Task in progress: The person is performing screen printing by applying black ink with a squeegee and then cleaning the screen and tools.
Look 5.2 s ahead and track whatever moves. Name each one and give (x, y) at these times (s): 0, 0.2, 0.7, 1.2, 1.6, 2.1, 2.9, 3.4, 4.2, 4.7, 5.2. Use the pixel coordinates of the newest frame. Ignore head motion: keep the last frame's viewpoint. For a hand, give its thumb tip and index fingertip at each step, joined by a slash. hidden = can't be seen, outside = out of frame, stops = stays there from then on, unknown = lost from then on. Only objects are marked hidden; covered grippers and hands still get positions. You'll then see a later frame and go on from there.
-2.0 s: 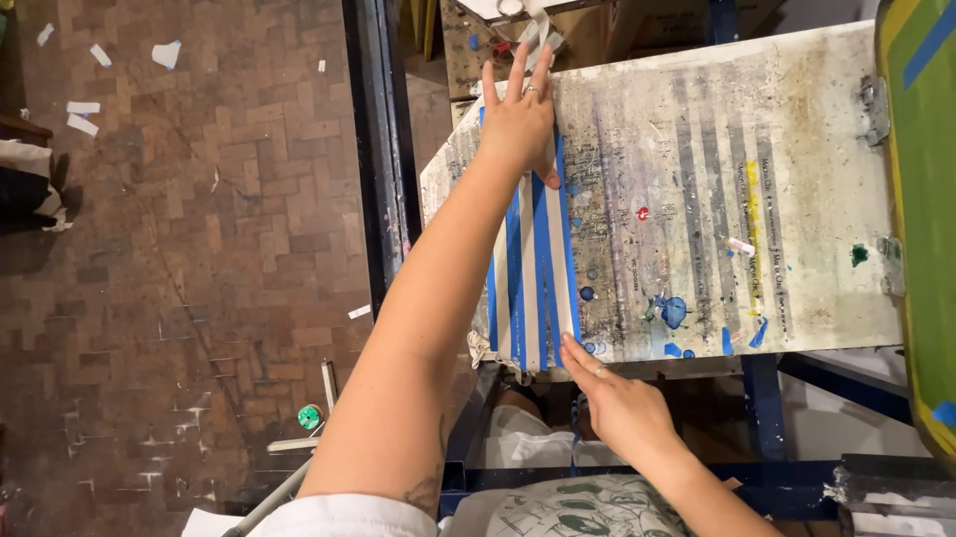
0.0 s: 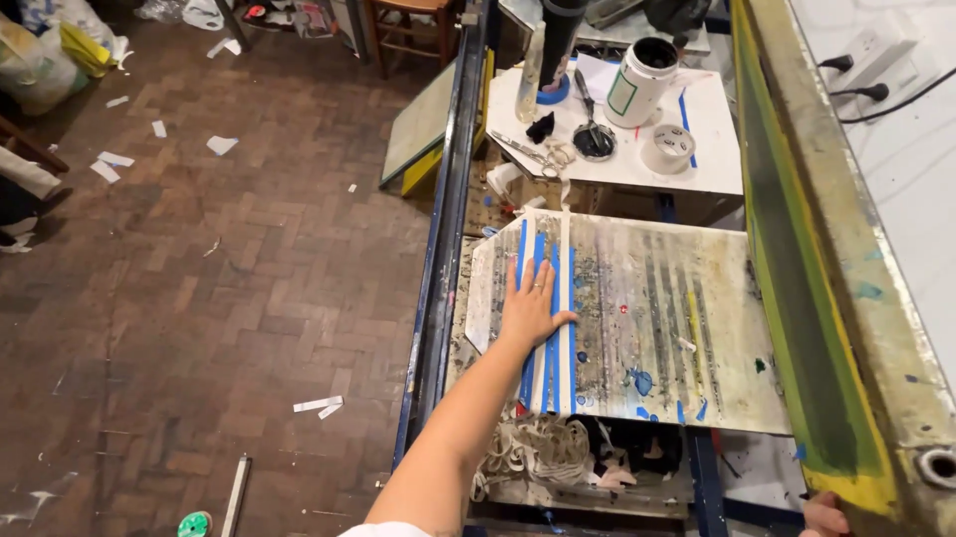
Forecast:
green mesh printing screen: hidden hidden (806, 288) (602, 339) stops
metal-handled squeegee: hidden hidden hidden outside outside outside (546, 230) (548, 251) (552, 408) (560, 349) (549, 234)
left hand: (582, 314)/(551, 270) (583, 311)/(554, 271) (521, 330)/(513, 272) (332, 508)/(315, 474) (392, 465)/(390, 434) (529, 411)/(531, 391) (531, 239)/(529, 231) (530, 263)/(532, 257) (529, 414)/(532, 403) (538, 355)/(539, 348) (532, 247)/(532, 242)

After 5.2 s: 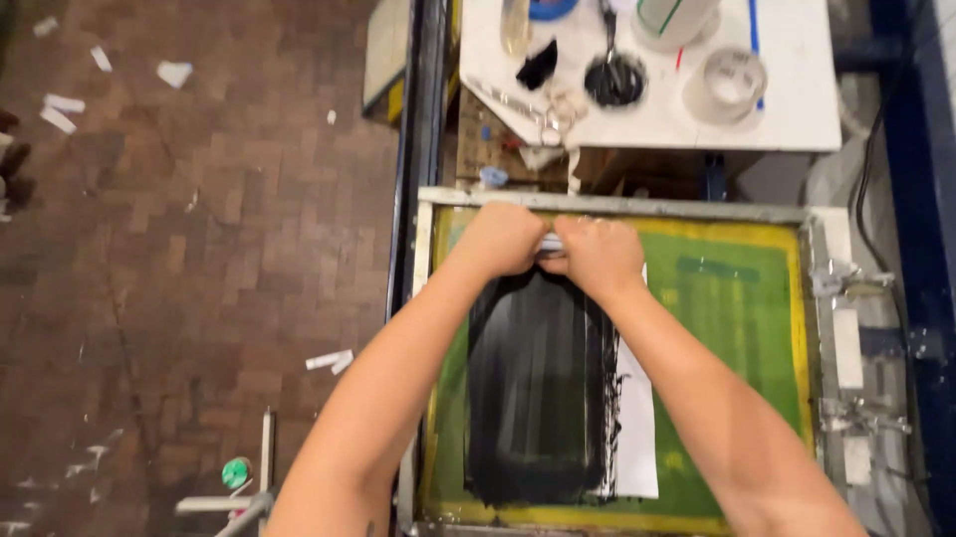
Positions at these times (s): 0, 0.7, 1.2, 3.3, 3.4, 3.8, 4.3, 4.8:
green mesh printing screen: (620, 365) (620, 365) (620, 365) hidden outside outside (746, 324) (624, 397)
metal-handled squeegee: (550, 246) (539, 455) (554, 498) hidden hidden hidden outside outside
cream fabric ribbon: hidden hidden hidden (509, 311) (509, 312) (514, 326) outside hidden
left hand: (528, 256)/(529, 246) (515, 451)/(517, 438) outside/(527, 524) (518, 171)/(531, 148) (511, 163)/(526, 130) (520, 202)/(516, 172) outside outside/(427, 521)
right hand: (538, 273)/(568, 246) (533, 459)/(560, 437) (559, 499)/(593, 469) unknown

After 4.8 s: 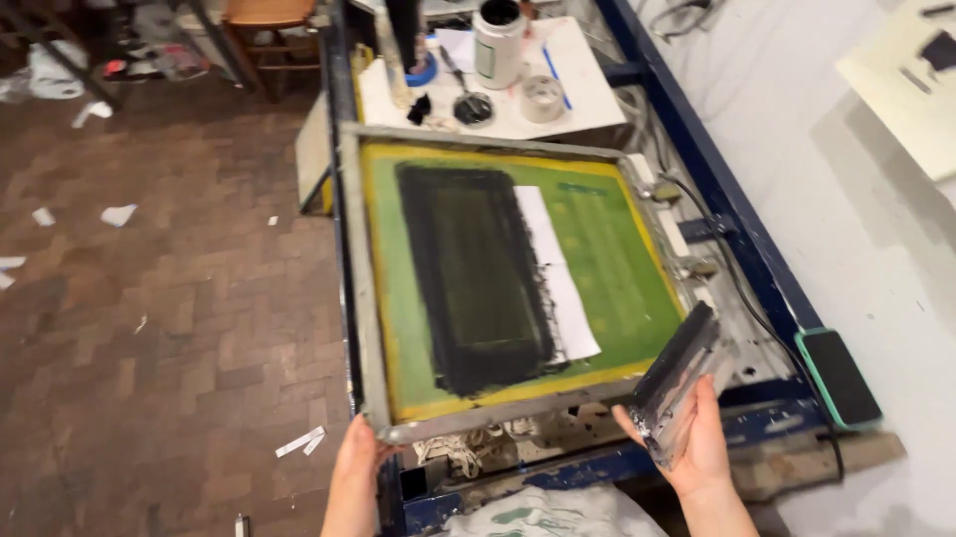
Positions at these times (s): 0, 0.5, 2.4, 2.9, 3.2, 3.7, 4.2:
green mesh printing screen: (515, 276) (516, 284) (497, 263) stops
metal-handled squeegee: (675, 385) (688, 439) hidden hidden hidden (464, 498) (437, 466)
roll of clear tape: (541, 97) (541, 97) (541, 97) (541, 97) (538, 111) (367, 286) hidden
left hand: (365, 427)/(393, 409) (374, 420)/(386, 427) (316, 214)/(324, 201) (499, 97)/(519, 82) (516, 114)/(526, 118) (345, 274)/(368, 282) (336, 292)/(346, 300)
right hand: (708, 377)/(674, 363) (710, 437)/(682, 414) unknown

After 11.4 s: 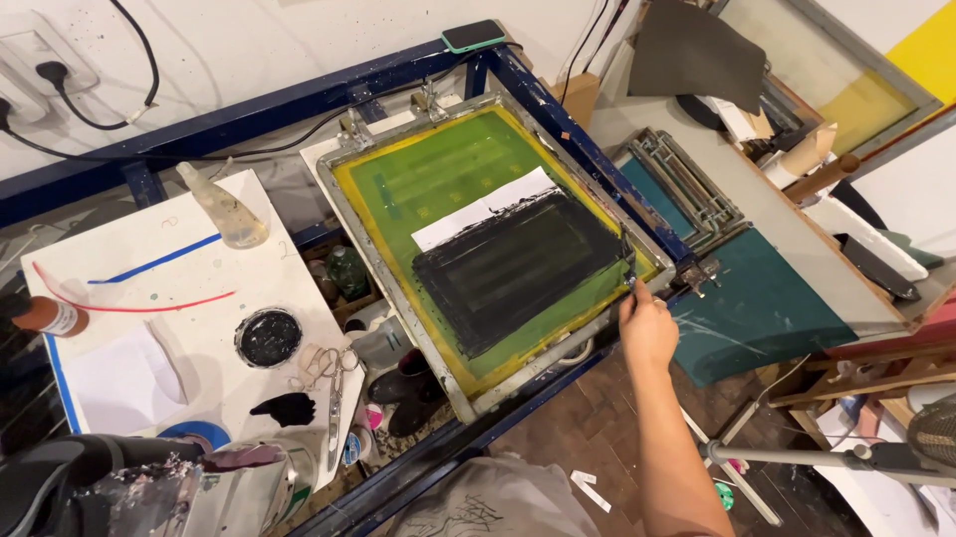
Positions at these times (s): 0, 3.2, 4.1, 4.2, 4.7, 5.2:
ink-covered palette knife: (627, 261) (484, 284) (209, 364) (211, 363) (217, 347) (230, 344)
right hand: (632, 301)/(637, 286) (522, 305)/(510, 289) (308, 310)/(285, 308) (305, 309)/(284, 309) (305, 300)/(286, 303) (310, 299)/(292, 303)

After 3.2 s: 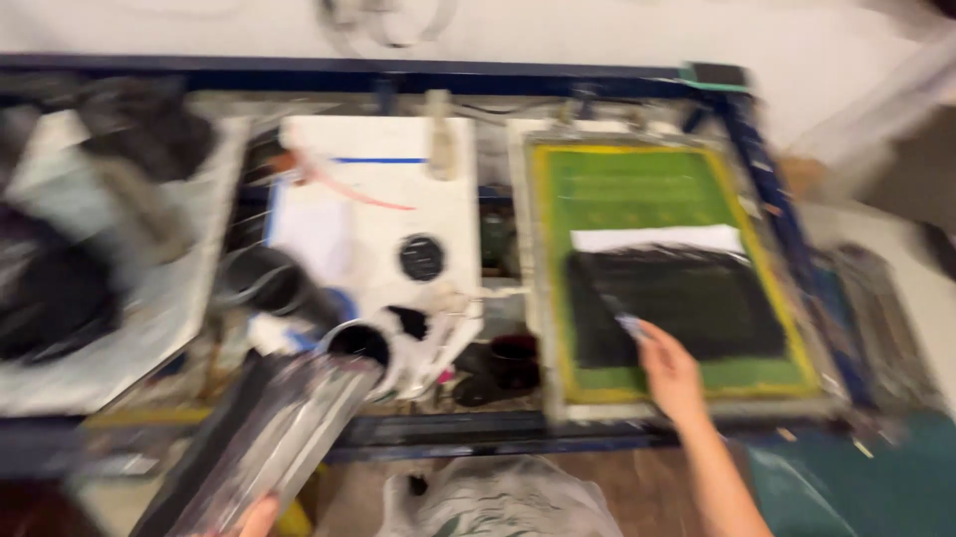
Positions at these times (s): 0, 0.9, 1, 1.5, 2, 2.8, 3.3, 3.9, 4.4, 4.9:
metal-handled squeegee: hidden (245, 383) (241, 383) (242, 370) (250, 361) (282, 316) (279, 315) (301, 313) (261, 344) (268, 328)
ink-covered palette knife: (615, 306) (395, 241) (397, 241) (404, 233) (411, 236) (427, 311) (412, 321) (447, 313) (407, 251) (423, 317)
right hand: (644, 343)/(638, 323) (488, 238)/(474, 226) (486, 236)/(471, 227) (487, 230)/(472, 224) (488, 232)/(474, 228) (478, 297)/(476, 293) (470, 306)/(463, 308) (528, 294)/(510, 299) (487, 258)/(477, 246) (475, 307)/(471, 303)

